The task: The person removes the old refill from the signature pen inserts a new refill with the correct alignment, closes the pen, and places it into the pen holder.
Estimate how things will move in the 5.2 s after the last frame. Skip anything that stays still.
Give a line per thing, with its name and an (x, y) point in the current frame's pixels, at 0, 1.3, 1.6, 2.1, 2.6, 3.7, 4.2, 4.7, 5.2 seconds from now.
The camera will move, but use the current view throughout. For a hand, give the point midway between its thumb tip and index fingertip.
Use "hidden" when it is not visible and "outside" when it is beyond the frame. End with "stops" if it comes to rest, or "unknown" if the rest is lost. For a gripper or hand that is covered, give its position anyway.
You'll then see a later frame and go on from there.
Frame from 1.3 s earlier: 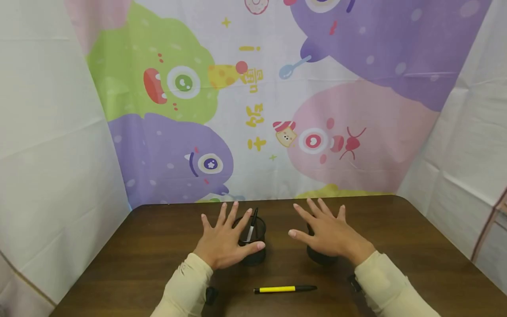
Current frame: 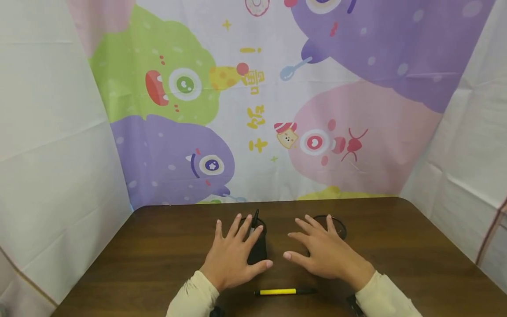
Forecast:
left hand: (264, 238) (265, 247) (267, 251) (274, 256) (290, 262) (285, 271) (280, 269) (278, 272) (274, 280)
right hand: (283, 240) (282, 245) (281, 248) (281, 250) (282, 251) (281, 255) (280, 258) stops

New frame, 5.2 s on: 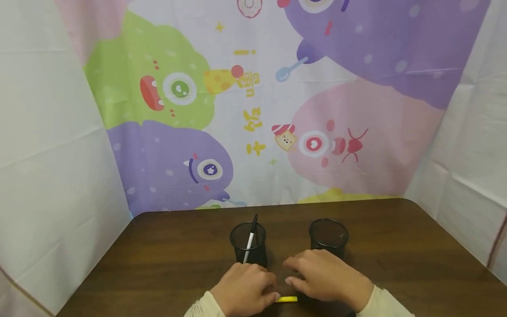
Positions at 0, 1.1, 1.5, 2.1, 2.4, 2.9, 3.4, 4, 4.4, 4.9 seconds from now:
yellow and black pen: (288, 299) (288, 299) (287, 298) (287, 295) (288, 291) (290, 283) (288, 277) (284, 273) (282, 273) (279, 267)
left hand: (274, 287) (267, 297) (266, 294) (266, 290) (266, 286) (270, 281) (268, 277) (274, 273) (272, 274) (271, 267)
right hand: (281, 268) (282, 271) (282, 270) (283, 270) (281, 271) (293, 275) (290, 272) (286, 265) (284, 265) (290, 258)

